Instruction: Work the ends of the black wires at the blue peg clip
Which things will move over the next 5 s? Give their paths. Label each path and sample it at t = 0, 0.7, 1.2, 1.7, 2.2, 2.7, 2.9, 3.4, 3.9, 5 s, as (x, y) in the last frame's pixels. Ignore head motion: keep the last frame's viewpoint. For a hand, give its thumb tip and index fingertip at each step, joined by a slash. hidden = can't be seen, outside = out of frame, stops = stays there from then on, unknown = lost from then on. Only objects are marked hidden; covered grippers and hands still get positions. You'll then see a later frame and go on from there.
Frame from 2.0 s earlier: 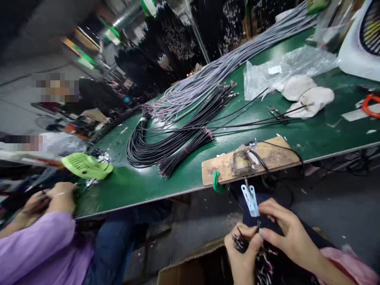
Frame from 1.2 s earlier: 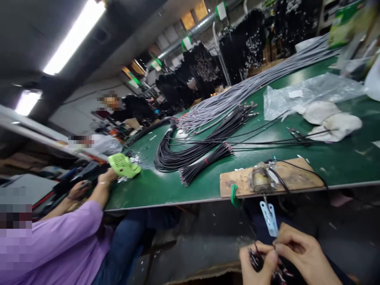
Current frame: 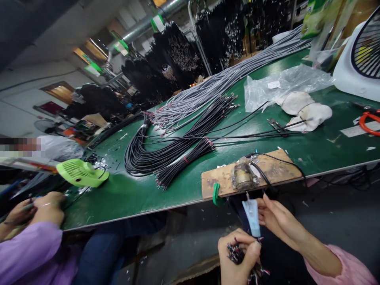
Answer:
bunch of black wires with stripped ends: (245, 256) (252, 270) (250, 272) (245, 274) (247, 274) (246, 275) (246, 274) (250, 271) (246, 256) (259, 269)
left hand: (257, 244)/(258, 250) (258, 251)/(256, 260) (254, 252)/(258, 264) (251, 249)/(259, 264) (249, 252)/(257, 268) (249, 253)/(256, 268) (250, 253)/(256, 270) (264, 261)/(266, 265) (258, 242)/(260, 247) (266, 251)/(261, 254)
right hand: (261, 197)/(252, 213) (257, 240)/(261, 250) (260, 242)/(259, 251) (259, 243)/(258, 246) (258, 242)/(256, 251) (261, 243)/(262, 256) (255, 250)/(255, 249) (261, 237)/(261, 244) (251, 203)/(247, 218) (263, 249)/(265, 253)

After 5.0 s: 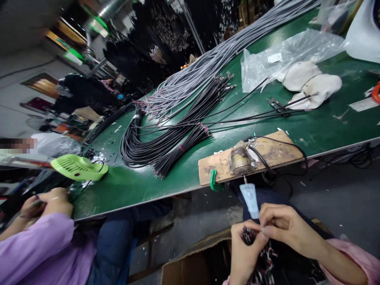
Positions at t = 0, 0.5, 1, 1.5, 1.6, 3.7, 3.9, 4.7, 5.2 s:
bunch of black wires with stripped ends: (258, 245) (253, 252) (256, 252) (257, 252) (253, 250) (250, 247) (249, 247) (247, 246) (236, 246)
left hand: (264, 230)/(259, 232) (257, 239)/(251, 247) (262, 235)/(253, 251) (263, 234)/(262, 246) (258, 231)/(261, 244) (253, 233)/(254, 243) (252, 232)/(257, 241) (249, 227)/(255, 247) (239, 232)/(247, 240)
right hand: (261, 228)/(263, 231) (260, 228)/(259, 234) (261, 227)/(263, 237) (256, 224)/(263, 237) (255, 222)/(264, 237) (257, 223)/(254, 227) (256, 221)/(258, 230) (264, 226)/(260, 231) (258, 210)/(258, 217)

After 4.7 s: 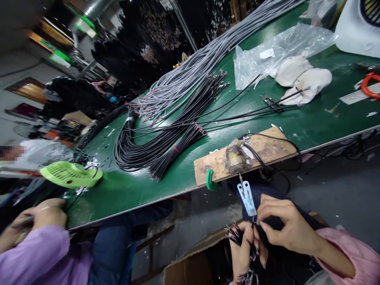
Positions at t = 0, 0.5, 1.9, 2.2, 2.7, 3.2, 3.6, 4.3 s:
bunch of black wires with stripped ends: (246, 243) (235, 244) (256, 243) (254, 246) (251, 246) (251, 245) (248, 246) (246, 246)
left hand: (247, 224)/(254, 244) (238, 230)/(245, 238) (259, 225)/(253, 225) (254, 229)/(251, 234) (249, 228)/(251, 237) (249, 226)/(252, 242) (246, 223)/(252, 243) (244, 221)/(251, 241)
right hand: (262, 222)/(258, 228) (255, 207)/(255, 214) (248, 217)/(252, 225) (254, 215)/(255, 224) (258, 223)/(261, 233) (257, 221)/(255, 227) (257, 223)/(257, 230) (257, 220)/(252, 219)

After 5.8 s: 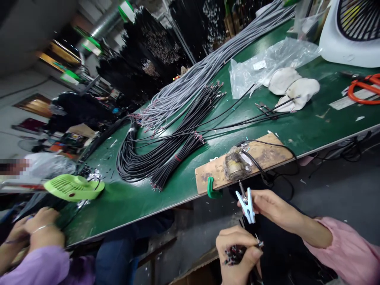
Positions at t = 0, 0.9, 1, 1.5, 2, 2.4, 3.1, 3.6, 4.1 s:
bunch of black wires with stripped ends: (242, 255) (243, 245) (245, 248) (260, 250) (253, 255) (251, 257) (241, 242) (248, 249) hidden
left hand: (261, 250)/(261, 249) (256, 233)/(256, 240) (256, 234)/(252, 242) (265, 230)/(255, 227) (257, 233)/(260, 244) (256, 237)/(260, 246) (254, 231)/(253, 232) (258, 234)/(257, 241) unknown
right hand: (251, 199)/(243, 212) (255, 202)/(252, 213) (255, 212)/(256, 218) (253, 230)/(254, 232) (255, 221)/(260, 232) (255, 226)/(259, 232) (246, 191)/(241, 211) (250, 213)/(248, 219) (248, 220)/(255, 226)

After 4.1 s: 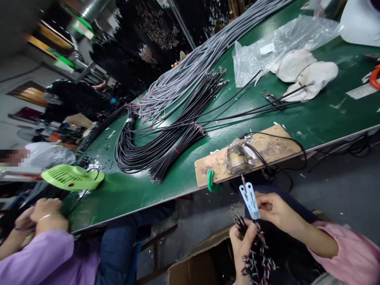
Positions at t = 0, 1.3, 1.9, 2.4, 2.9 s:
bunch of black wires with stripped ends: hidden (244, 239) (254, 247) (251, 249) (241, 248)
right hand: (250, 214)/(256, 220) (257, 185)/(250, 201) (252, 216)/(256, 227) (258, 231)/(261, 234) (254, 187)/(239, 201)

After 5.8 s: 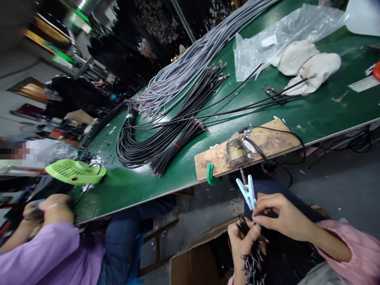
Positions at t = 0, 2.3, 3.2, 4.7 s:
left hand: (256, 225)/(256, 235) (255, 217)/(258, 225) (254, 218)/(259, 228) unknown
right hand: (252, 219)/(254, 221) (251, 205)/(260, 215) (259, 212)/(260, 222) (245, 222)/(248, 222)

